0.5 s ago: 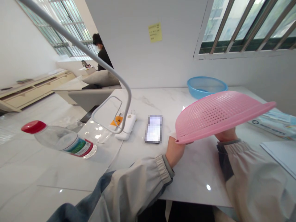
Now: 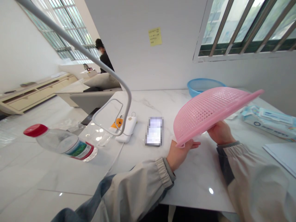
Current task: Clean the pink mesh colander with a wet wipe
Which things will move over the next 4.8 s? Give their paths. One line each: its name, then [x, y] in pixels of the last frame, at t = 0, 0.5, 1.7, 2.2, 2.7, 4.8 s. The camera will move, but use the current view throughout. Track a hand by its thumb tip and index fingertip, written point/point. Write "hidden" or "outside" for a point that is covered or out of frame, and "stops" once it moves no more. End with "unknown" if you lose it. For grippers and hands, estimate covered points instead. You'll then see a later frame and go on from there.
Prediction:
pink mesh colander: [212, 113] [208, 113] [234, 99] [207, 104] [183, 110] [196, 104]
white wet wipe: hidden hidden [178, 130] [184, 127] [191, 131] hidden
left hand: [196, 137]/[194, 135] [197, 138]/[195, 138] [187, 132]/[184, 125] [186, 141]/[187, 123] [192, 141]/[190, 128] [187, 132]/[184, 125]
right hand: [208, 113]/[206, 110] [207, 114]/[203, 110] [227, 114]/[225, 110] unknown

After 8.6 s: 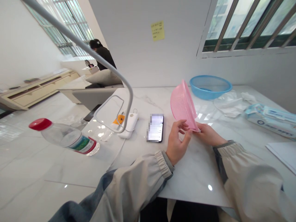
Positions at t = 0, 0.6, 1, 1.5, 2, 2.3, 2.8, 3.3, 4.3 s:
white wet wipe: [201, 122] [193, 122] [193, 122] [194, 122] [191, 125] [193, 124] stops
left hand: [191, 129]/[186, 120] [196, 130]/[191, 131] [196, 132]/[193, 134] [196, 131]/[193, 134] [183, 123]/[180, 124] [186, 124]/[182, 126] [190, 127]/[187, 130] [194, 131]/[190, 135] [189, 128]/[185, 133]
right hand: [188, 129]/[186, 130] [187, 131]/[189, 138] [189, 132]/[192, 137] [188, 131]/[191, 136] [192, 131]/[180, 125] [195, 129]/[183, 126] [193, 131]/[188, 133] [190, 132]/[190, 135] [189, 131]/[182, 128]

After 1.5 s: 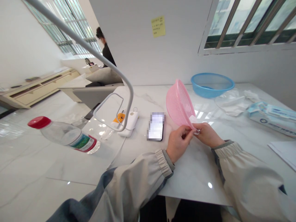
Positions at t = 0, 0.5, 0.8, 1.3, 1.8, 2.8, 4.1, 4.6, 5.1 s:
left hand: [196, 130]/[193, 132] [183, 122]/[180, 123] [185, 123]/[181, 125] [190, 126]/[187, 128] [194, 130]/[189, 134] [189, 126]/[185, 131] stops
right hand: [188, 130]/[191, 135] [192, 130]/[180, 124] [195, 128]/[183, 125] [193, 129]/[188, 132] [190, 131]/[190, 134] [189, 130]/[182, 126] [196, 130]/[185, 125] [193, 130]/[186, 127] [190, 131]/[184, 126]

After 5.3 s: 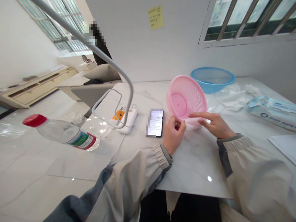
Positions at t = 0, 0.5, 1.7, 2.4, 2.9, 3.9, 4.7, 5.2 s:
pink mesh colander: [186, 101] [195, 99] [189, 98] [187, 100] [187, 101] [182, 101] [183, 102] [184, 100]
left hand: [186, 120]/[180, 125] [189, 125]/[183, 130] [188, 122]/[183, 127] [188, 119]/[184, 124] [189, 119]/[185, 124] [185, 116]/[181, 122] [185, 117]/[180, 122] [188, 119]/[184, 123]
right hand: [195, 120]/[189, 117] [196, 119]/[194, 120] [190, 131]/[183, 122] [196, 126]/[184, 120] [195, 126]/[186, 121] [194, 122]/[191, 122] [194, 122]/[189, 121] [193, 124]/[185, 121]

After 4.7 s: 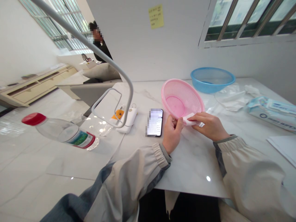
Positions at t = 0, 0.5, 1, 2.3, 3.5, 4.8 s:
left hand: [184, 117]/[179, 122] [187, 119]/[183, 123] [190, 122]/[186, 125] [181, 115]/[178, 118] [188, 120]/[184, 124] [194, 125]/[189, 129]
right hand: [193, 122]/[188, 121] [192, 124]/[185, 121] [190, 125]/[183, 120] [190, 127]/[181, 121] [189, 126]/[183, 125] [187, 125]/[189, 129]

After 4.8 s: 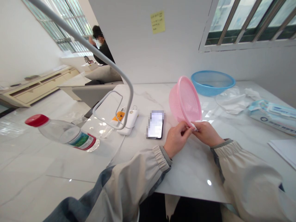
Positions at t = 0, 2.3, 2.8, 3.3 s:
pink mesh colander: [185, 102] [192, 100] [192, 100] [194, 98]
right hand: [187, 127]/[190, 132] [190, 125]/[190, 129] [190, 125]/[190, 128] [191, 121]/[195, 128]

